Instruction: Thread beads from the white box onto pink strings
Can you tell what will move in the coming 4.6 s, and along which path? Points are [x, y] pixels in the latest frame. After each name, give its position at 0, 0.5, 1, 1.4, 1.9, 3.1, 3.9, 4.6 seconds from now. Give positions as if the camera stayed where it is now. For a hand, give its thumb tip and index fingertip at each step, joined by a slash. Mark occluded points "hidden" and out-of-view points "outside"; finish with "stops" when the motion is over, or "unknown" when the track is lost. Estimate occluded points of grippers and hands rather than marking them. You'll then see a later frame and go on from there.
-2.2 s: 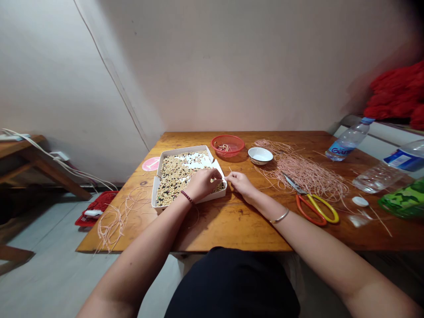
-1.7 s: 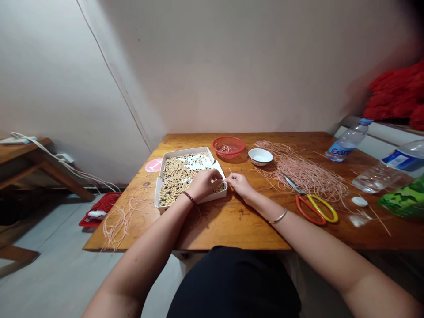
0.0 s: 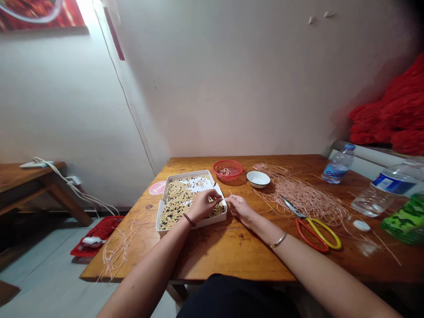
left hand: [222, 199]/[220, 200] [221, 200]/[221, 200] [222, 200]/[221, 200] [224, 202]/[222, 200] [225, 201]/[223, 200] [227, 207]/[224, 208] [224, 203]/[220, 201] [208, 200]/[211, 203]

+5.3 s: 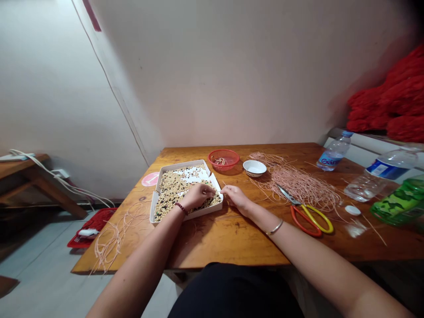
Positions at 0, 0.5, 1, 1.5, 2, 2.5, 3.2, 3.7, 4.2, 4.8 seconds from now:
left hand: [214, 196]/[216, 194] [216, 198]/[216, 188] [217, 199]/[217, 188] [218, 198]/[217, 189] [220, 197]/[218, 187] [222, 194]/[218, 194] [222, 193]/[217, 194] [219, 191]/[220, 193] [219, 191]/[218, 191] [218, 187]/[217, 190]

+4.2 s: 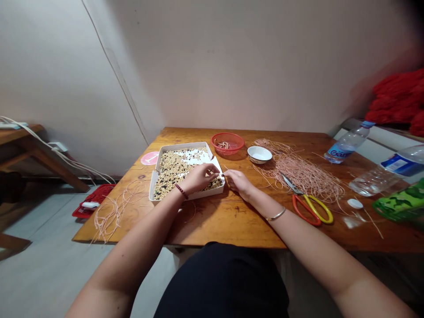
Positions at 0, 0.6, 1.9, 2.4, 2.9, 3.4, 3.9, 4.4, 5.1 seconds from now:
right hand: [224, 174]/[227, 177] [226, 168]/[225, 174] [228, 165]/[224, 175] [226, 171]/[225, 175] [226, 173]/[223, 176] [228, 166]/[224, 170] [228, 165]/[223, 168] [230, 164]/[224, 168] [234, 161]/[230, 167]

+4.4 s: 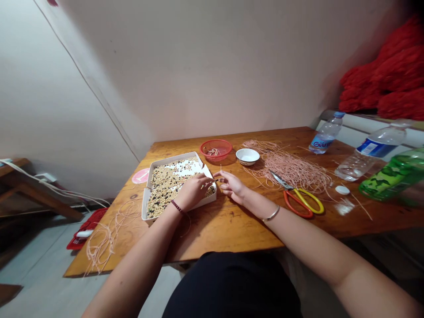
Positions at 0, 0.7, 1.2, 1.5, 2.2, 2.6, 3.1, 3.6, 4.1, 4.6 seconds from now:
pink string with beads: [217, 179] [217, 178] [218, 179] [218, 179] [219, 179] [217, 178] [212, 180] [209, 178] stops
left hand: [211, 184]/[215, 182] [211, 183]/[214, 182] [211, 184]/[214, 182] [211, 184]/[214, 182] [210, 183]/[213, 182] [206, 180]/[211, 181] [205, 180]/[209, 181] [203, 169]/[202, 172] [200, 167]/[201, 171] [198, 167]/[199, 171]
right hand: [220, 171]/[215, 175] [223, 167]/[220, 174] [225, 166]/[223, 172] [225, 166]/[224, 173] [226, 164]/[227, 172] [219, 170]/[226, 177] [213, 181]/[214, 186] [212, 179]/[214, 183] [213, 175]/[211, 184] [209, 182]/[210, 186]

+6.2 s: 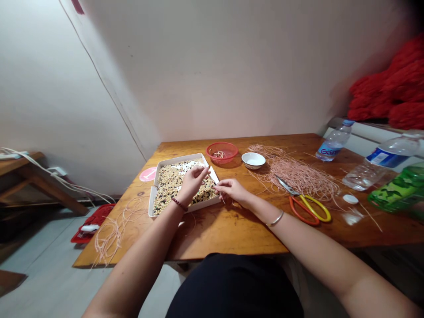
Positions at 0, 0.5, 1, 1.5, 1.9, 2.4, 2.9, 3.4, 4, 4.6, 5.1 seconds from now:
right hand: [213, 187]/[214, 190] [215, 183]/[217, 186] [219, 178]/[222, 183] [219, 181]/[224, 184] [218, 178]/[219, 182] [221, 182]/[225, 185] [220, 180]/[224, 184] [222, 176]/[227, 190] [222, 174]/[215, 182] [217, 178]/[215, 186] [217, 179]/[216, 184]

